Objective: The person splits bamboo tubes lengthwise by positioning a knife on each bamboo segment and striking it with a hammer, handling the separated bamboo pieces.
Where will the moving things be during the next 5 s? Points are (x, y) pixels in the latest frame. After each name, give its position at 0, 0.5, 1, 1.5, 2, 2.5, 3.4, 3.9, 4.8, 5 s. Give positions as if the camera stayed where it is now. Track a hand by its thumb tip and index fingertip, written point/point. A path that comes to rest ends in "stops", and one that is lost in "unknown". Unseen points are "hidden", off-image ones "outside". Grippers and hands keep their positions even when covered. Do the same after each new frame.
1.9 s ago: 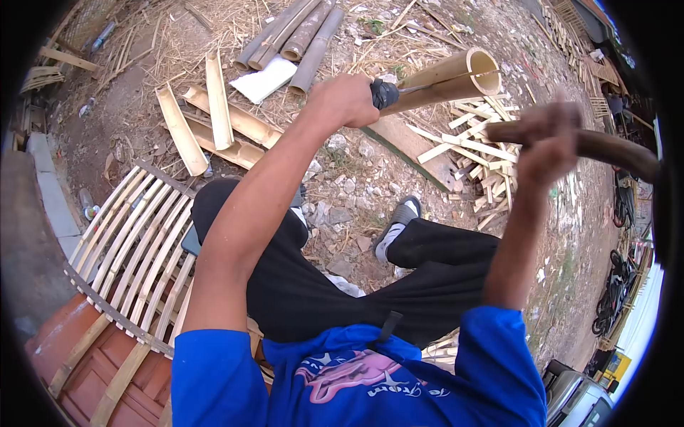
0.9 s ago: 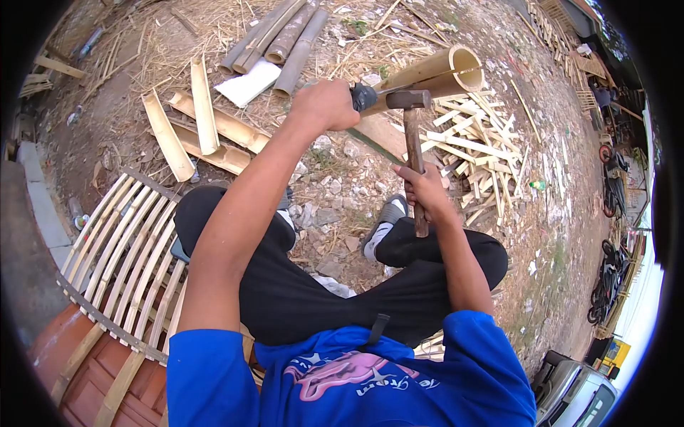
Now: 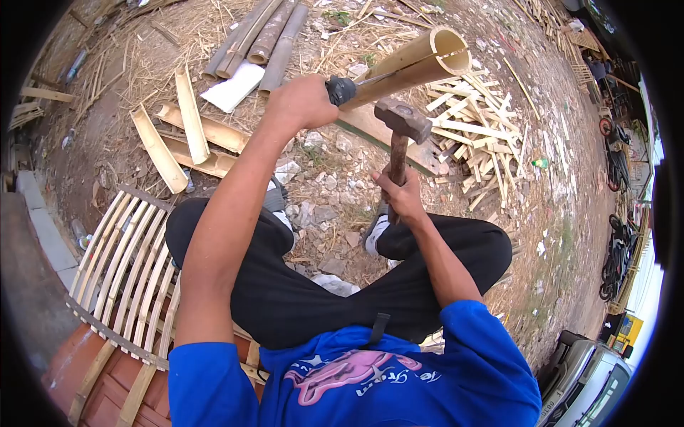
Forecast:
hammer with wooden handle: (400, 147) (419, 141) (424, 144) (404, 164) (403, 131) (400, 119) (397, 133) (408, 149) stops
large knife with black wrapped handle: (361, 83) (362, 79) (358, 83) (361, 84) (369, 93) (353, 78) (352, 70) (357, 68) stops
yellow bamboo tube: (406, 68) (409, 65) (409, 66) (410, 70) (421, 83) (402, 60) (394, 55) stops
left hand: (323, 108)/(315, 102) (331, 108)/(318, 93) (328, 109)/(314, 94) (328, 107)/(313, 94) (333, 113)/(325, 101) (323, 102)/(308, 93) (322, 97)/(308, 94) (326, 95)/(310, 90) (328, 93)/(312, 83) (327, 94)/(310, 82)
right hand: (372, 173)/(385, 183) (390, 167)/(403, 178) (395, 167)/(409, 179) (398, 175)/(402, 178) (415, 128)/(420, 124) (415, 92)/(411, 104) (415, 114)/(408, 111) (440, 146)/(434, 133) (443, 149)/(440, 140) (442, 146)/(438, 138)

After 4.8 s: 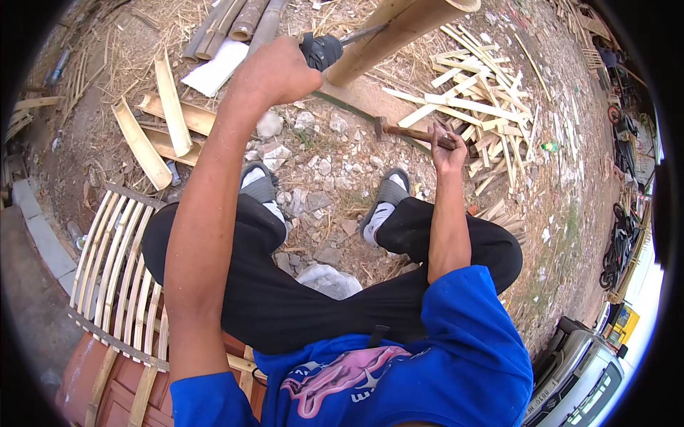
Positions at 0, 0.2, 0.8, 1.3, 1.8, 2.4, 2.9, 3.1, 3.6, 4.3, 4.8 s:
hammer with wooden handle: (411, 133) (411, 132) (407, 138) (368, 161) (363, 162) (403, 125) (419, 65) (407, 71) (407, 70) hidden (421, 73)
yellow bamboo tube: (389, 30) (389, 28) (392, 19) (390, 24) (395, 24) (394, 21) (383, 23) (381, 20) (383, 19) (384, 17) (378, 9)
right hand: (450, 134)/(447, 122) (449, 131)/(444, 121) (443, 126)/(426, 125) (344, 188)/(371, 166) (344, 181)/(367, 175) (399, 154)/(414, 157) (417, 99)/(418, 118) (407, 94)/(411, 115) (404, 92)/(408, 112) unknown

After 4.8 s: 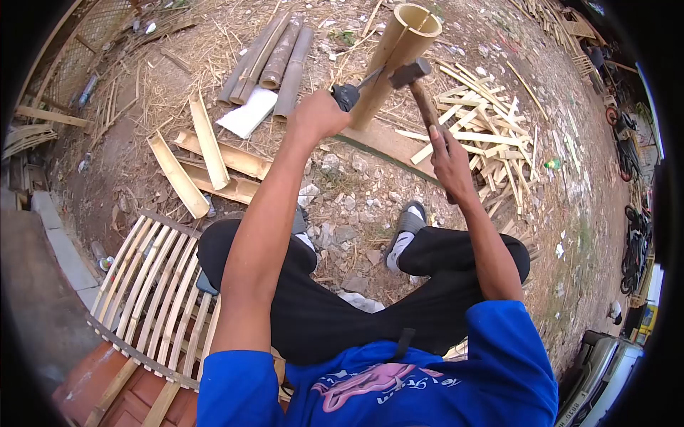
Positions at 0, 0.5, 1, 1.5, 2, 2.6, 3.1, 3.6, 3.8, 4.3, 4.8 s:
hammer with wooden handle: (425, 111) (447, 69) (415, 101) (423, 95) (418, 104) (419, 108) (416, 135) (425, 131) (409, 112) (441, 98) (506, 50)
right hand: (433, 129)/(435, 145) (451, 90)/(446, 110) (418, 118)/(426, 132) (428, 109)/(433, 129) (421, 117)/(423, 121) (420, 123)/(425, 139) (399, 160)/(406, 164) (406, 145)/(411, 150) (405, 136)/(414, 132) (423, 119)/(428, 124) (467, 57)/(478, 68)

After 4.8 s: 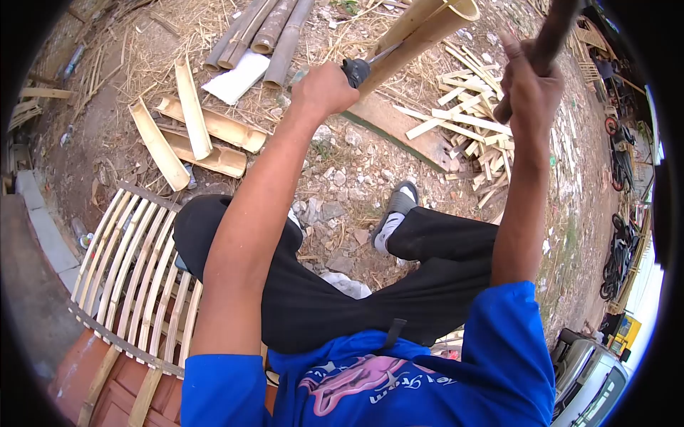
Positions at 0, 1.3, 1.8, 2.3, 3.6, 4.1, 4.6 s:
hammer with wooden handle: (547, 45) (482, 56) (414, 107) (508, 62) (525, 49) (394, 156) (470, 63)
large knife with black wrapped handle: (373, 61) (369, 62) (351, 54) (366, 64) (365, 69) (354, 66) (344, 73)
yellow bamboo tube: (407, 41) (403, 42) (378, 37) (399, 46) (397, 49) (393, 39) (389, 44)
left hand: (345, 92)/(336, 88) (342, 96)/(332, 89) (335, 95)/(325, 91) (335, 95)/(328, 89) (337, 100)/(329, 93) (329, 94)/(320, 87) (306, 111)/(300, 104)
right hand: (503, 41)/(512, 55) (459, 77)/(466, 85) (427, 145)/(426, 136) (457, 77)/(454, 76) (487, 55)/(494, 67) (406, 183)/(405, 177) (461, 89)/(464, 79)

